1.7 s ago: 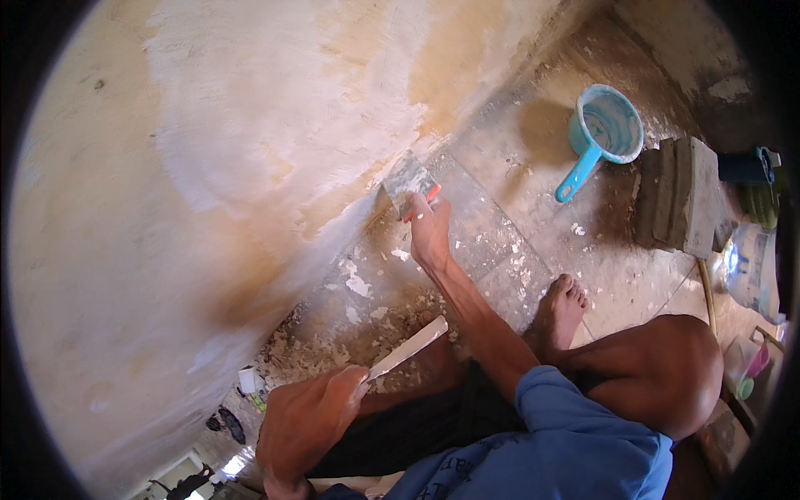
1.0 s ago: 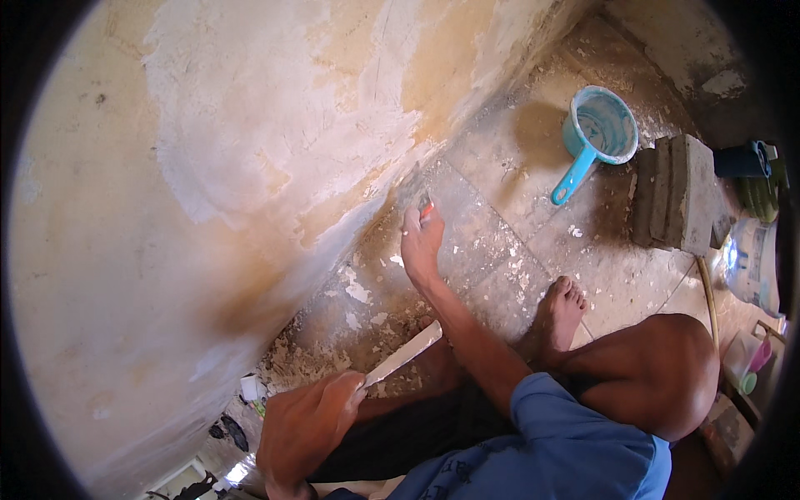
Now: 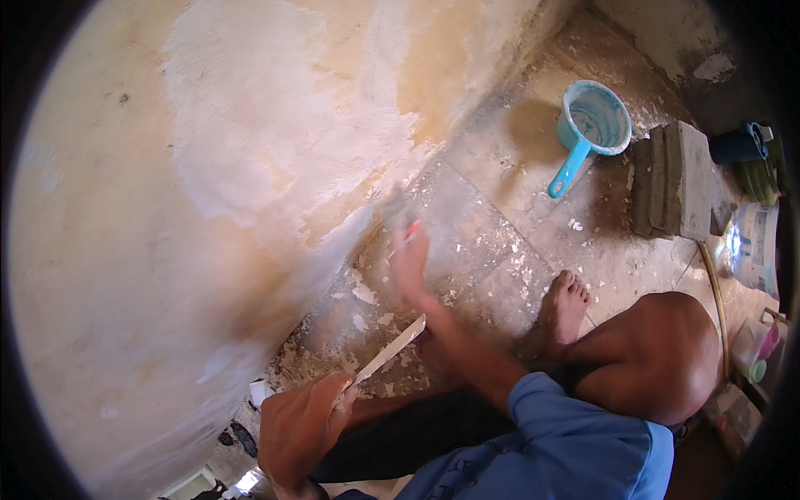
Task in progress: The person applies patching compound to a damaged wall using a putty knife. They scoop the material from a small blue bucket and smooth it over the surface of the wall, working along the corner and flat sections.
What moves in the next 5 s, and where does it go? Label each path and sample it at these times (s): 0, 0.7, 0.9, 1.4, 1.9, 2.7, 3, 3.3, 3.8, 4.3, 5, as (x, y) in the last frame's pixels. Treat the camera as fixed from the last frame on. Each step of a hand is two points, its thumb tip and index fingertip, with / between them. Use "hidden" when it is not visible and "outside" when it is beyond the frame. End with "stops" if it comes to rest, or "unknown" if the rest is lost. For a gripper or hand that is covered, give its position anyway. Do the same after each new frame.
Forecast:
wide metal scraper with orange grip: (402, 217) (446, 153) (361, 221) outside (568, 56) (569, 53) (483, 46) (480, 31) (497, 49) (499, 51) (492, 66)
narrow putty knife with dark handle: (376, 362) (386, 362) (377, 344) (411, 181) (564, 167) (565, 200) (693, 46) (620, 129) (529, 205) (539, 185) (572, 132)
left hand: (351, 401)/(344, 380) (359, 399)/(353, 381) (355, 385)/(340, 362) (411, 183)/(427, 188) (553, 124)/(563, 118) (561, 119)/(588, 118) (500, 104)/(517, 87) (514, 87)/(512, 97) (532, 132)/(526, 128) (508, 109)/(505, 99) (517, 116)/(510, 109)
right hand: (397, 219)/(391, 229) (441, 163)/(442, 160) (378, 231)/(373, 215) (506, 1)/outside (594, 77)/(626, 89) (587, 127)/(569, 143) unknown

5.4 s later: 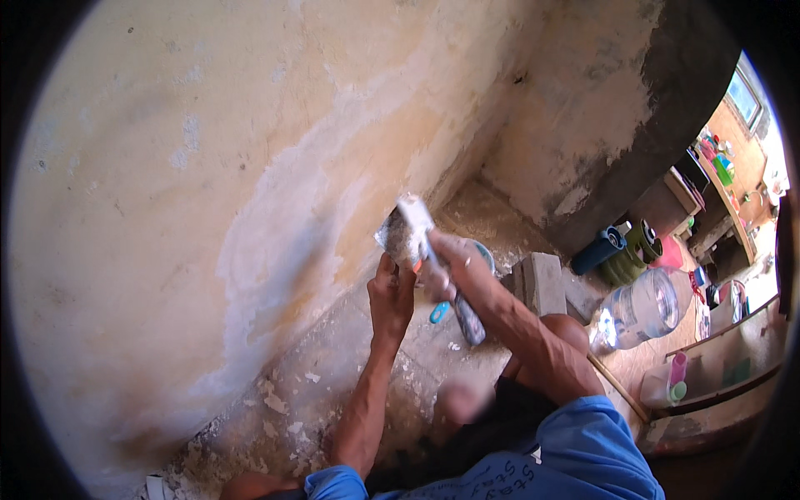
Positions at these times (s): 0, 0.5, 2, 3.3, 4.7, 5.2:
wide metal scraper with orange grip: (396, 234) (415, 224) (402, 243) (402, 240) (377, 260) (348, 245)
narrow putty knife with dark handle: (439, 264) (453, 240) (440, 262) (426, 287) (440, 311) (429, 289)
left hand: (406, 261)/(405, 248) (423, 260)/(426, 242) (409, 262)/(405, 247) (407, 261)/(408, 256) (376, 274)/(368, 250) (348, 267)/(335, 254)
right hand: (434, 230)/(424, 258) (457, 209)/(437, 222) (437, 233)/(427, 255) (421, 264)/(413, 284) (429, 298)/(435, 295) (421, 282)/(427, 299)

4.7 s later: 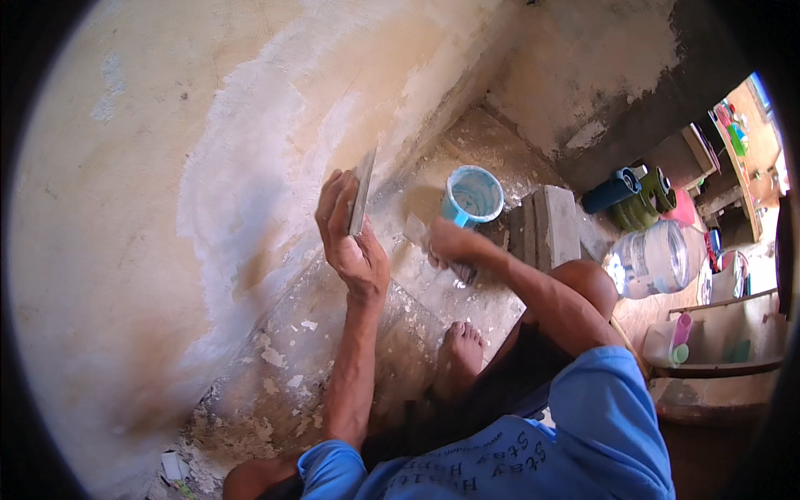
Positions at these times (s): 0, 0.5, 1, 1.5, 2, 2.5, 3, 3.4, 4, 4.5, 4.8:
wide metal scraper with orange grip: (361, 192) (327, 177) (402, 196) (424, 179) (481, 138) (501, 211) (439, 283) (414, 274) (450, 280) (461, 282) (472, 278)
narrow putty knife with dark handle: (438, 247) (425, 223) (411, 210) (400, 201) (358, 215) (340, 265) (360, 278) (364, 289) (372, 282) (363, 276) (383, 285)
left hand: (361, 210)/(349, 181) (327, 203)/(312, 189) (397, 213)/(408, 211) (395, 201)/(403, 196) (358, 206)/(370, 211) (344, 258)/(346, 262) (366, 276)/(365, 278) (368, 286)/(369, 286) (377, 281)/(376, 285) (368, 276)/(367, 280) (389, 282)/(388, 286)
right hand: (425, 232)/(431, 230) (416, 215)/(423, 235) (415, 210)/(414, 208) (425, 202)/(429, 192) (497, 155)/(492, 145) (512, 195)/(498, 186) (448, 283)/(442, 276) (421, 281)/(421, 261) (455, 290)/(447, 278) (463, 291)/(456, 278) (470, 286)/(466, 270)

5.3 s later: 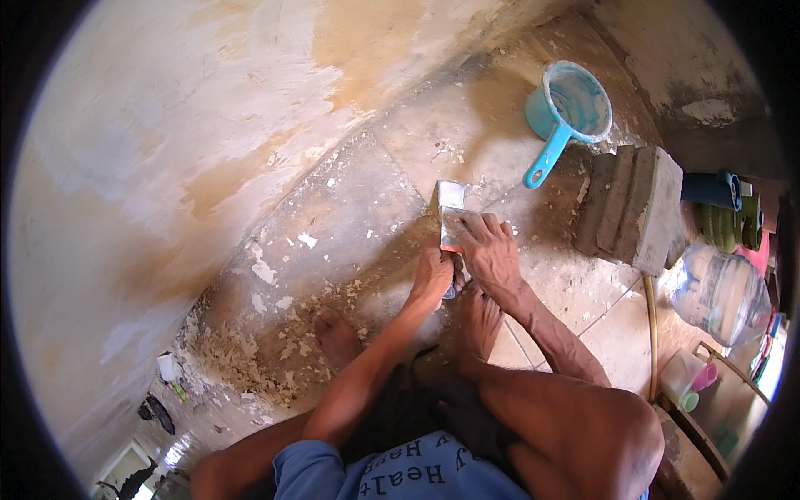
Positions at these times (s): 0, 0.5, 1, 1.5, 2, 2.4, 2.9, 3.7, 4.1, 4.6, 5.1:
wide metal scraper with orange grip: (460, 229) (454, 221) (457, 226) (459, 214) (455, 202) (457, 224) (452, 202) (487, 207) (456, 196) (461, 210) (468, 216)
narrow putty knife with dark handle: (449, 247) (446, 241) (455, 251) (453, 242) (451, 236) (453, 244) (449, 235) (451, 222) (453, 230) (457, 235) (464, 237)
left hand: (452, 243)/(457, 252) (445, 245)/(451, 240) (458, 240)/(460, 241) (460, 236)/(460, 240) (455, 237)/(458, 244) (451, 246)/(457, 241) (453, 239)/(457, 239) (452, 232)/(452, 236) (463, 239)/(457, 236) (462, 243)/(459, 234) (469, 252)/(463, 238)
right hand: (462, 246)/(457, 220) (459, 239)/(456, 211) (455, 239)/(453, 213) (453, 232)/(459, 213) (445, 221)/(458, 204) (454, 242)/(454, 215) (449, 227)/(453, 206) (498, 224)/(484, 193) (451, 218)/(459, 197) (456, 235)/(461, 211) (468, 231)/(464, 211)

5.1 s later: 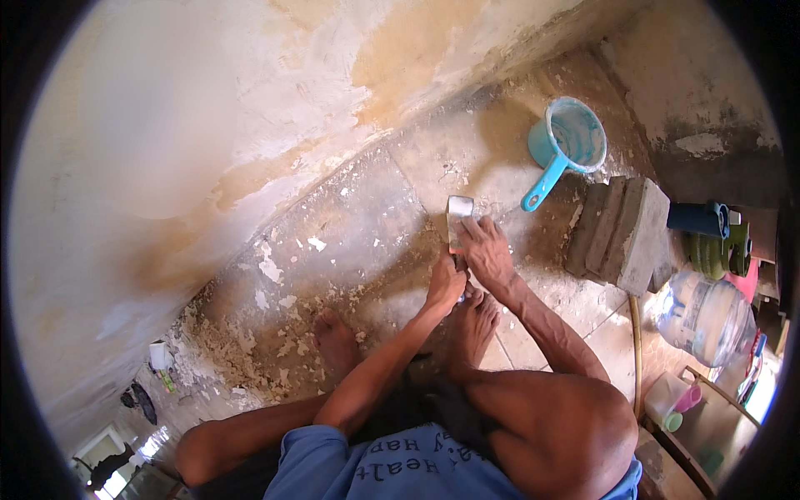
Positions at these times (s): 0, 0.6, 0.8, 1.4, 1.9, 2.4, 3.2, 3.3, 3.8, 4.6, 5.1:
wide metal scraper with orange grip: (464, 232) (456, 238) (453, 241) (456, 239) (455, 234) (453, 227) (454, 227) (451, 243) (453, 230) stops
left hand: (463, 267)/(457, 253) (453, 269)/(448, 246) (448, 251)/(444, 237) (456, 265)/(449, 255) (456, 260)/(449, 253) (454, 266)/(446, 257) (453, 257)/(452, 260) (451, 256)/(445, 258) (453, 257)/(446, 252) (452, 263)/(442, 252) (454, 253)/(446, 244)
right hand: (463, 246)/(460, 228) (448, 258)/(448, 226) (445, 258)/(448, 231) (450, 251)/(452, 228) (449, 249)/(452, 230) (447, 250)/(452, 230) (443, 249)/(450, 215) (438, 253)/(445, 221) (442, 248)/(450, 219) (441, 255)/(449, 229) (448, 244)/(448, 225)

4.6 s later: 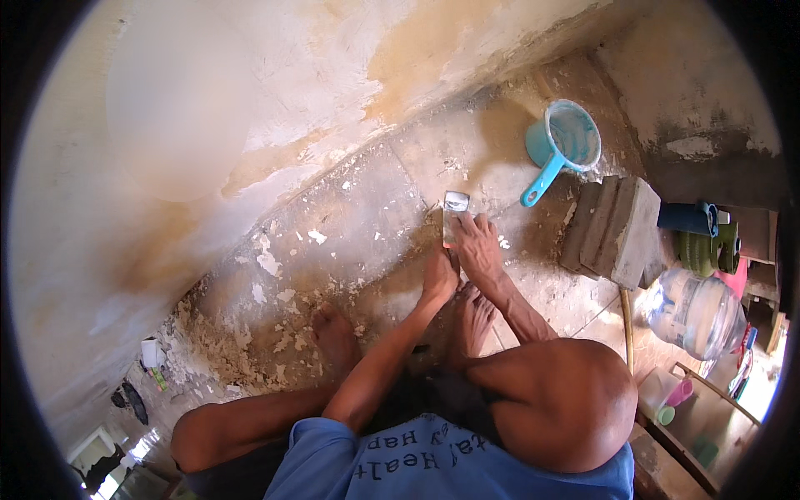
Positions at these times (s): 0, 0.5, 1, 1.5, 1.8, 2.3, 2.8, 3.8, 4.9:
wide metal scraper with orange grip: (458, 230) (457, 228) (458, 225) (458, 228) (457, 209) (473, 220) (465, 207) (475, 194) (425, 174)
narrow putty knife with dark handle: (454, 249) (454, 248) (453, 248) (453, 249) (449, 241) (459, 238) (456, 242) (457, 205) (443, 240)
left hand: (454, 255)/(444, 244) (456, 246)/(448, 236) (456, 247)/(449, 243) (457, 246)/(450, 242) (451, 247)/(438, 237) (456, 237)/(462, 246) (456, 241)/(463, 260) (460, 214)/(464, 215) (422, 205)/(420, 192)
right hand: (444, 246)/(453, 221) (451, 235)/(452, 217) (449, 233)/(457, 210) (447, 241)/(455, 219) (455, 222)/(451, 199) (483, 233)/(478, 210) (457, 225)/(465, 202) (471, 229)/(477, 205) (450, 225)/(439, 243)

